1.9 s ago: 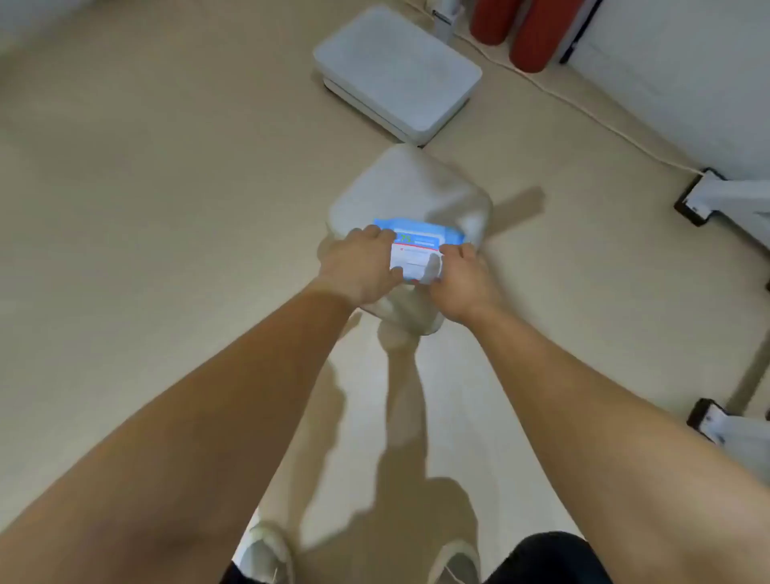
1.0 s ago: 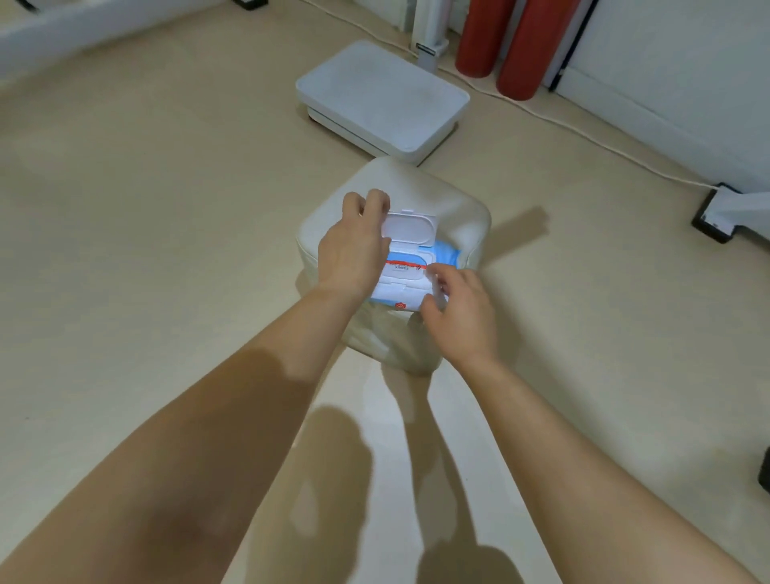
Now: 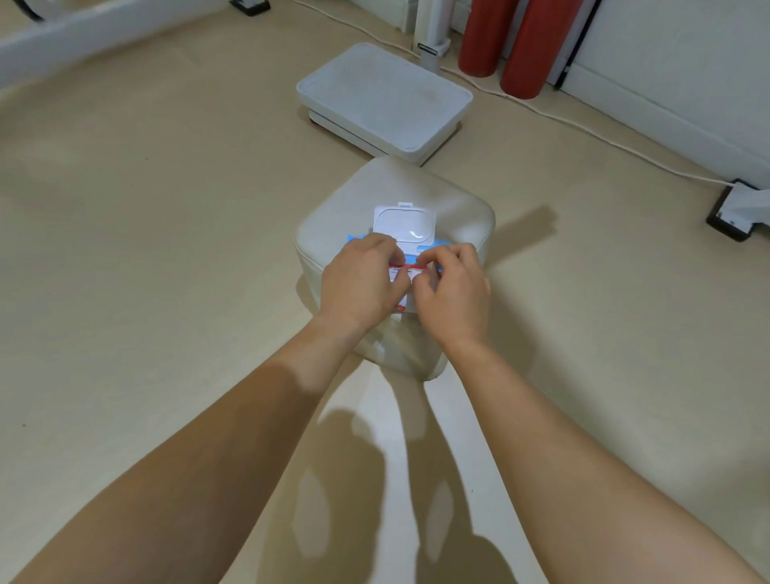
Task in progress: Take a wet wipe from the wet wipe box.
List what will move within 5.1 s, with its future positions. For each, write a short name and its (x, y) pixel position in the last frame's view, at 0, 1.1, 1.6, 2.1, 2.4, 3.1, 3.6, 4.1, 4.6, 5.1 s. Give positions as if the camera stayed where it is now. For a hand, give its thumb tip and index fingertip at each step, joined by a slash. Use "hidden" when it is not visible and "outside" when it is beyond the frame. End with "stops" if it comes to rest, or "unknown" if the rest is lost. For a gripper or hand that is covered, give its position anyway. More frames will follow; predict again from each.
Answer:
white wet wipe: hidden hidden hidden hidden hidden hidden (390, 259) (393, 254) (401, 243) (407, 220)
left hand: (398, 264)/(396, 261) (371, 244)/(368, 249) (369, 246)/(368, 249) (371, 244)/(367, 248) (372, 245)/(367, 250) (371, 246)/(367, 249) (396, 265)/(398, 254) (405, 265)/(396, 256) (410, 254)/(400, 237) (416, 250)/(392, 241)
right hand: (426, 274)/(418, 262) (406, 265)/(402, 263) (407, 266)/(411, 261) (407, 261)/(416, 255) (401, 250)/(410, 253) (396, 246)/(397, 251) (403, 250)/(397, 253) (403, 233)/(404, 245) (411, 211)/(412, 225) (425, 177)/(419, 194)

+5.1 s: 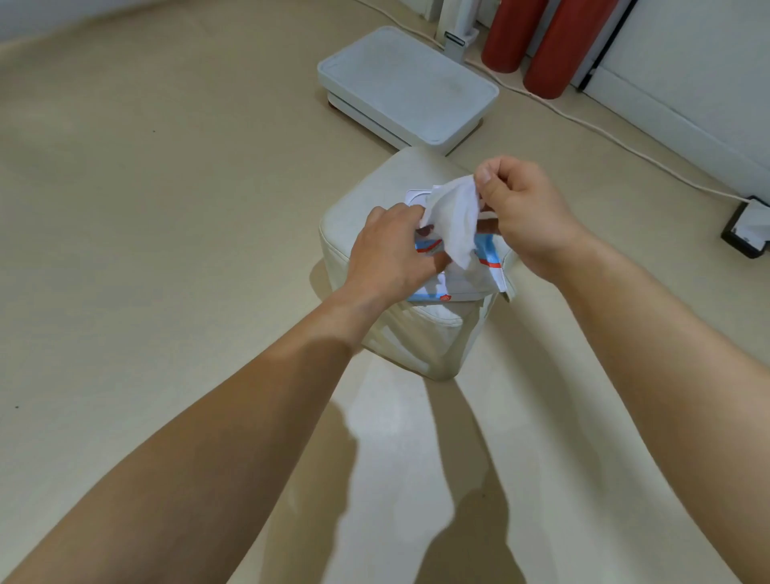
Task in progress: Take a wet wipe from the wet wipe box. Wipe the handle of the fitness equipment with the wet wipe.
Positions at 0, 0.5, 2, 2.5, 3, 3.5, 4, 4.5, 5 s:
white wet wipe: (455, 217) (497, 303) hidden hidden hidden hidden hidden hidden hidden
left hand: (456, 249)/(430, 237) (445, 272)/(446, 260) unknown
right hand: (479, 172)/(472, 190) (494, 260)/(474, 251) unknown

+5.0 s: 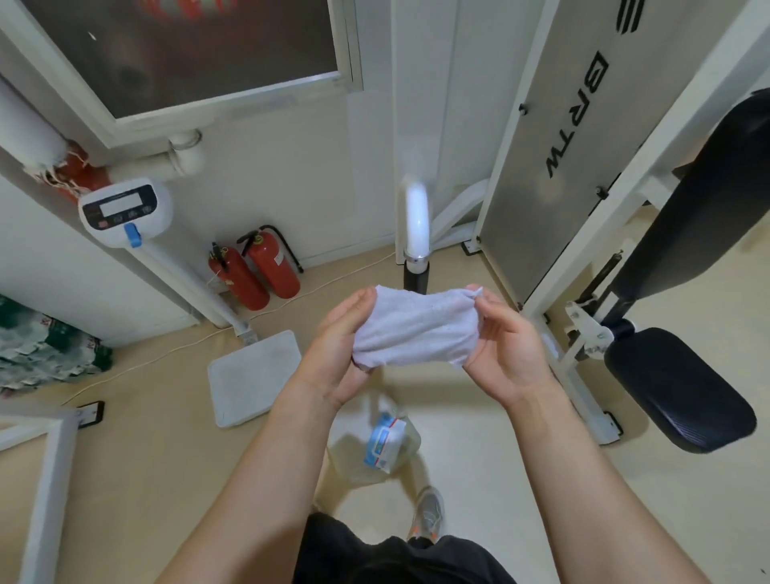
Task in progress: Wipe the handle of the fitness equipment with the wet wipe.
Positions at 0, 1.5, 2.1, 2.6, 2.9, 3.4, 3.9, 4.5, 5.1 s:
white wet wipe: (416, 326) (417, 301) (406, 288) (416, 282) (394, 320) (407, 314) (419, 277) (414, 278) (416, 284)
left hand: (372, 287)/(391, 294) (401, 242)/(394, 250) (401, 249)/(396, 259) (428, 213)/(425, 238) (419, 213)/(428, 234) (418, 213)/(432, 230) (431, 221)/(435, 239) (425, 218)/(431, 241) (428, 221)/(423, 251)
right hand: (467, 300)/(464, 294) (434, 298)/(428, 279) (382, 283)/(397, 272) (398, 263)/(406, 278) (386, 306)/(398, 315) (392, 293)/(402, 309) (405, 262)/(410, 274) (396, 262)/(403, 270) (399, 269)/(408, 279)

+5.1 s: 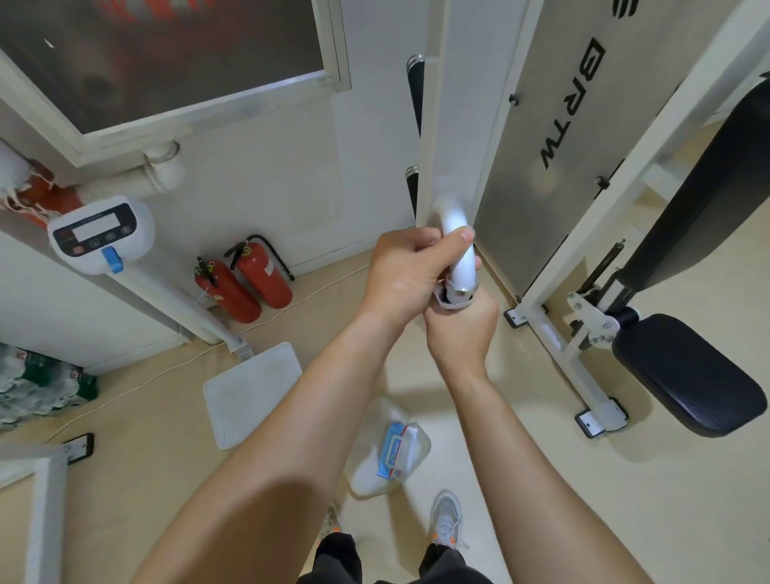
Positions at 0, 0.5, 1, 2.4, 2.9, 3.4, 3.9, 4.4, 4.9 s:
white wet wipe: (449, 305) (445, 294) (423, 345) (348, 357) (318, 296) (316, 229) (392, 188) (425, 207) (426, 205)
left hand: (463, 237)/(456, 269) (454, 231)/(453, 262) (446, 233)/(447, 262) (335, 340)/(337, 336) (295, 266)/(288, 267) (327, 174)/(319, 178) (425, 157)/(430, 145) (444, 174)/(427, 170) (445, 182)/(426, 212)
right hand: (427, 289)/(440, 300) (417, 288)/(431, 298) (412, 333)/(425, 332) (354, 327)/(341, 337) (331, 266)/(323, 277) (351, 241)/(326, 234) (385, 203)/(381, 197) (372, 244)/(368, 225) (408, 187)/(465, 167)

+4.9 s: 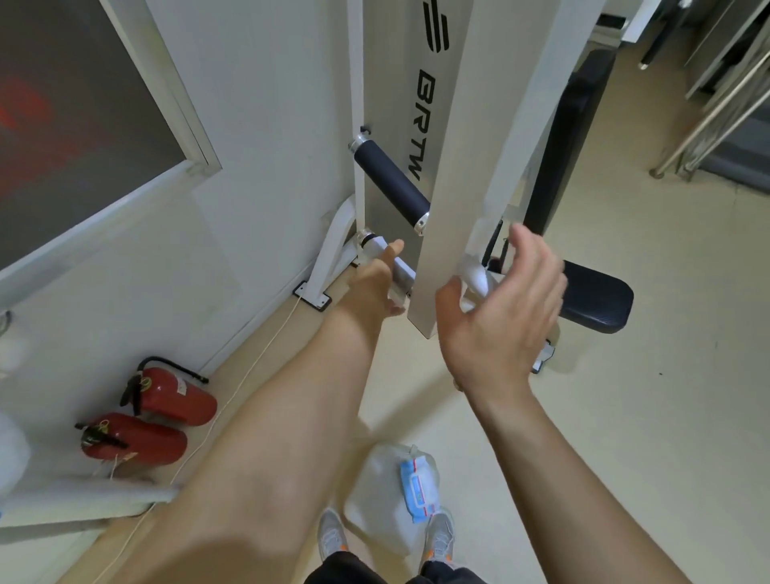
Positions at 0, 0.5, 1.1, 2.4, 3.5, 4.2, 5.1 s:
white wet wipe: (392, 264) (394, 267) (394, 263) (389, 272) (375, 247) (375, 245) (386, 259)
left hand: (408, 239)/(390, 269) (400, 240)/(407, 251) (409, 243)/(395, 258) (415, 262)/(409, 268) (388, 240)/(385, 248) (391, 245)/(389, 247) (404, 247)/(389, 254)
right hand: (452, 276)/(498, 240) (433, 266)/(473, 263) (434, 260)/(475, 255) (428, 270)/(467, 265) (426, 260)/(465, 256) stops

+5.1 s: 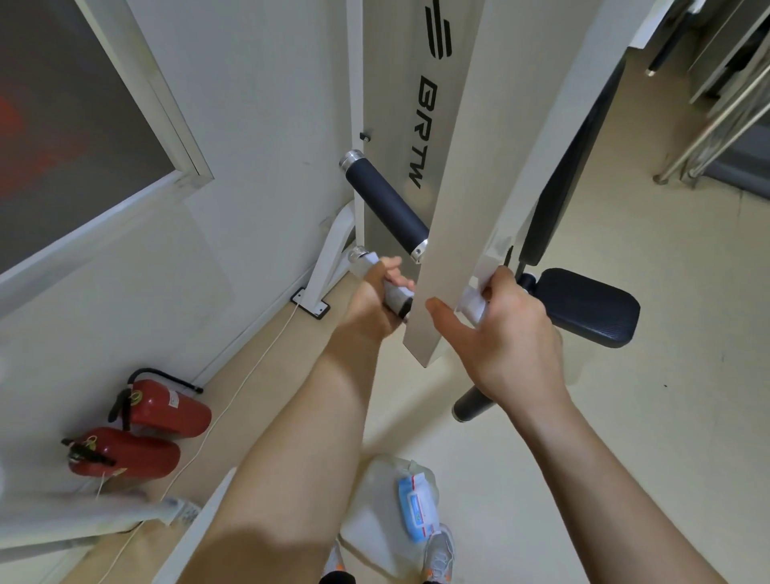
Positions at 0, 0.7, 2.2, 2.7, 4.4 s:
white wet wipe: (384, 282) (371, 275) (388, 299) (368, 310) (378, 207)
left hand: (403, 268)/(387, 277) (375, 248)/(367, 262) (386, 286)/(378, 302) (341, 286)/(326, 301) (387, 100)/(380, 85)
right hand: (431, 296)/(473, 293) (428, 303)/(470, 295) (432, 306)/(479, 303) (450, 299)/(510, 266) (377, 302)/(374, 292)

